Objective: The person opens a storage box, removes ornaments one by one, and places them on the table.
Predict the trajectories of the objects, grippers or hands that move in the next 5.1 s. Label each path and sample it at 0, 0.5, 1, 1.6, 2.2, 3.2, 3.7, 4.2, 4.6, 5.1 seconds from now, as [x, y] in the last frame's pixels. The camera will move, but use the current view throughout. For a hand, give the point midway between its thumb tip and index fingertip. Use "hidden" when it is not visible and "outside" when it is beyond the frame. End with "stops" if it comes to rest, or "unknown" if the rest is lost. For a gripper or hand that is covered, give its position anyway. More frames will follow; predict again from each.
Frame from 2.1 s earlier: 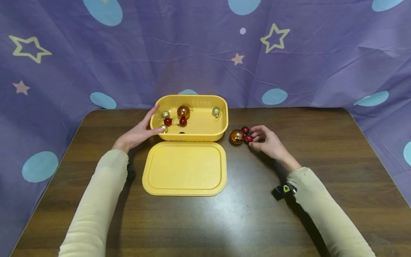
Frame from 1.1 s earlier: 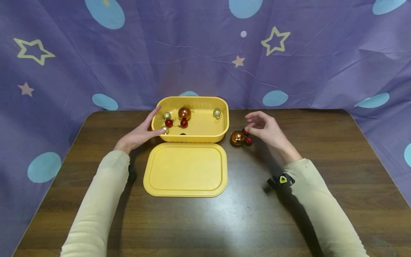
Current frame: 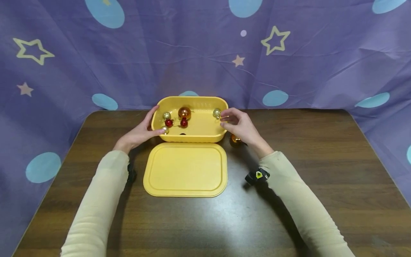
small red ball ornament: [184, 124] [184, 124] [184, 124] [184, 124] [184, 124] [184, 127] [186, 118] [195, 116] [211, 109] [227, 110]
right hand: [216, 120] [199, 120] [185, 121] [178, 120] [178, 123] [179, 127] [180, 118] [188, 114] [204, 110] [221, 110]

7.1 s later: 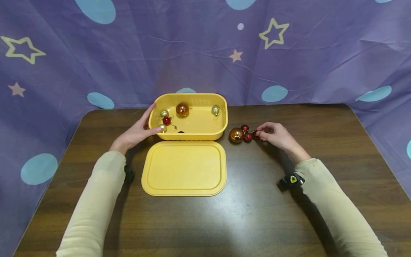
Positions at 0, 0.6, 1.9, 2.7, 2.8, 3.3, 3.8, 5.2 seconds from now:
right hand: [253, 133] [252, 133] [257, 120] [224, 110] [220, 111] [195, 116] [174, 120] [163, 125]

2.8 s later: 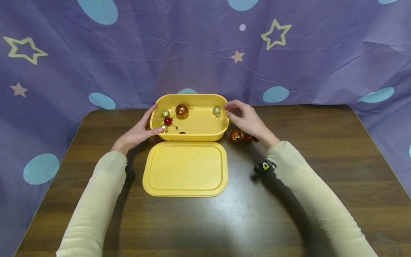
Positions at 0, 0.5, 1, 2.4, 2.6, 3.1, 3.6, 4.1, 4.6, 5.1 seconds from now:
small red ball ornament: [168, 121] [168, 121] [168, 121] [169, 126] [171, 128] [174, 124] [174, 117] [184, 117] [194, 117] [213, 113]
right hand: [221, 111] [197, 117] [176, 120] [164, 126] [163, 129] [165, 123] [165, 119] [174, 118] [188, 117] [207, 113]

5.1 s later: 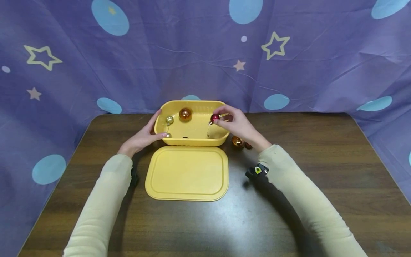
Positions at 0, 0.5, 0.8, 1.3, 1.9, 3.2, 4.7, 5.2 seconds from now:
small red ball ornament: [215, 119] [233, 117] [244, 118] [256, 117] [260, 120] [257, 134] hidden [256, 135]
right hand: [209, 118] [228, 116] [239, 118] [251, 116] [256, 120] [252, 132] [224, 118] [207, 119]

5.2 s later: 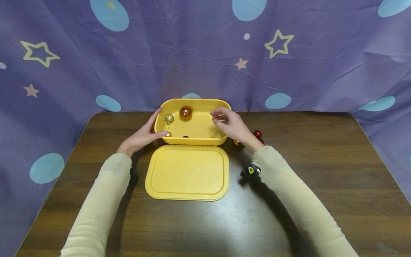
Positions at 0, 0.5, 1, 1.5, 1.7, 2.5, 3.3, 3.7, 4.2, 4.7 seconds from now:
large copper ball ornament: [186, 114] [186, 114] [186, 114] [186, 114] [186, 114] [183, 122] [193, 119] [200, 119] [215, 118] [233, 120]
right hand: [208, 118] [197, 115] [187, 113] [183, 111] [180, 112] [177, 118] [184, 119] [194, 118] [210, 117] [229, 119]

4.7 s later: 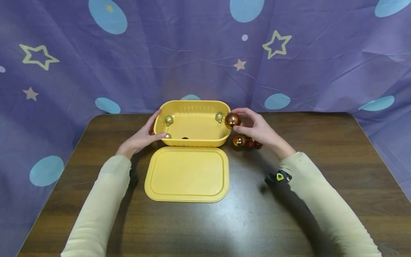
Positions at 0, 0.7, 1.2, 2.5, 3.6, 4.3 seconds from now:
large copper ball ornament: [232, 121] [248, 142] [249, 154] [243, 155] [241, 156] hidden
right hand: [228, 120] [244, 142] [243, 154] [241, 157] [230, 140] [207, 137]

